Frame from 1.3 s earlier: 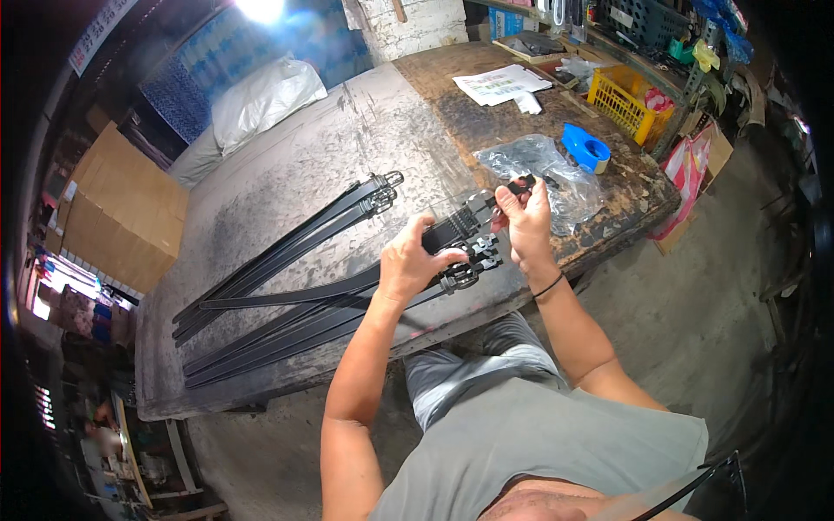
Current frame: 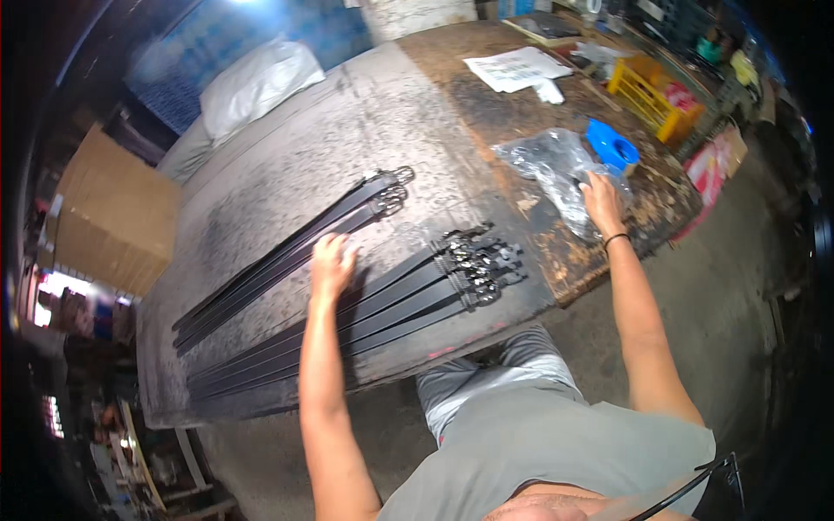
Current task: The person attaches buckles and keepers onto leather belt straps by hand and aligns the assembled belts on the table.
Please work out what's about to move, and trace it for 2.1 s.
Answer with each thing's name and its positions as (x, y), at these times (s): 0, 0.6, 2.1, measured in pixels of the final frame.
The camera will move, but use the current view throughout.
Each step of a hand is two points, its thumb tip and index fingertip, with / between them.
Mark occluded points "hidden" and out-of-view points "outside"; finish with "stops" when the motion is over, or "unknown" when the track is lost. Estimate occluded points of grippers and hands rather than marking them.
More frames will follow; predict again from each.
black leather belt with buckle: (285, 266) (301, 258) (331, 345)
left hand: (355, 248)/(342, 235) (392, 229)/(382, 213) (466, 264)/(468, 244)
right hand: (585, 186)/(589, 174) (610, 205)/(609, 198) (474, 263)/(483, 258)

